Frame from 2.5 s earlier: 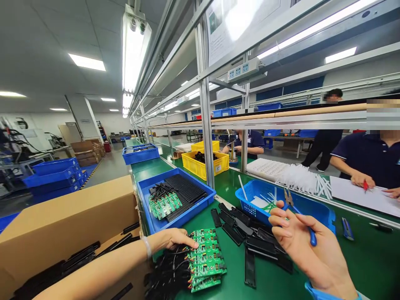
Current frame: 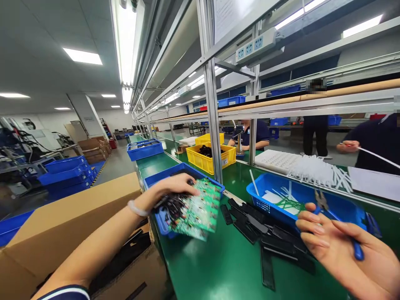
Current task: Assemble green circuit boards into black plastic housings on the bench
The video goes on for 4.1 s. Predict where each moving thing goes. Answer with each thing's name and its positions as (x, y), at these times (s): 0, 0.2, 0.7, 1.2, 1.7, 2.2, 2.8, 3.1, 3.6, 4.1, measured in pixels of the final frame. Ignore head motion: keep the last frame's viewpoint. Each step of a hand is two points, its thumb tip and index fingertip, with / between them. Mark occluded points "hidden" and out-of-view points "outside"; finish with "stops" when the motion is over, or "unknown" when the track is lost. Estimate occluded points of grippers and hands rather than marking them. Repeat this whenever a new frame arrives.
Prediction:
blue-handled cutting pliers: (329, 213) (335, 215) (324, 213) (270, 214) (267, 212) (273, 223) (299, 210) (298, 209) (267, 217) (265, 219)
stack of green circuit board panels with cables: (194, 210) (220, 256) (223, 258) (230, 238) stops
green circuit board panel with black cables: hidden hidden hidden (245, 203) (251, 199) (250, 192) (209, 184) stops
green circuit board panel with black cables: hidden hidden hidden hidden hidden hidden hidden hidden (229, 223) (244, 220)
left hand: (198, 195)/(191, 190) (224, 238)/(217, 233) (226, 297)/(246, 240) (244, 237)/(244, 186) (255, 241)/(250, 189) (247, 221)/(246, 182) (208, 195)/(207, 169) (221, 210)/(218, 184) (225, 250)/(235, 200) (244, 245)/(246, 191)
right hand: (331, 227)/(316, 208) (338, 228)/(320, 211) (326, 223)/(307, 208) (269, 226)/(264, 220) (279, 233)/(270, 223) (282, 237)/(272, 230) (296, 212)/(292, 206) (294, 213)/(290, 206) (269, 236)/(261, 224) (275, 242)/(264, 229)

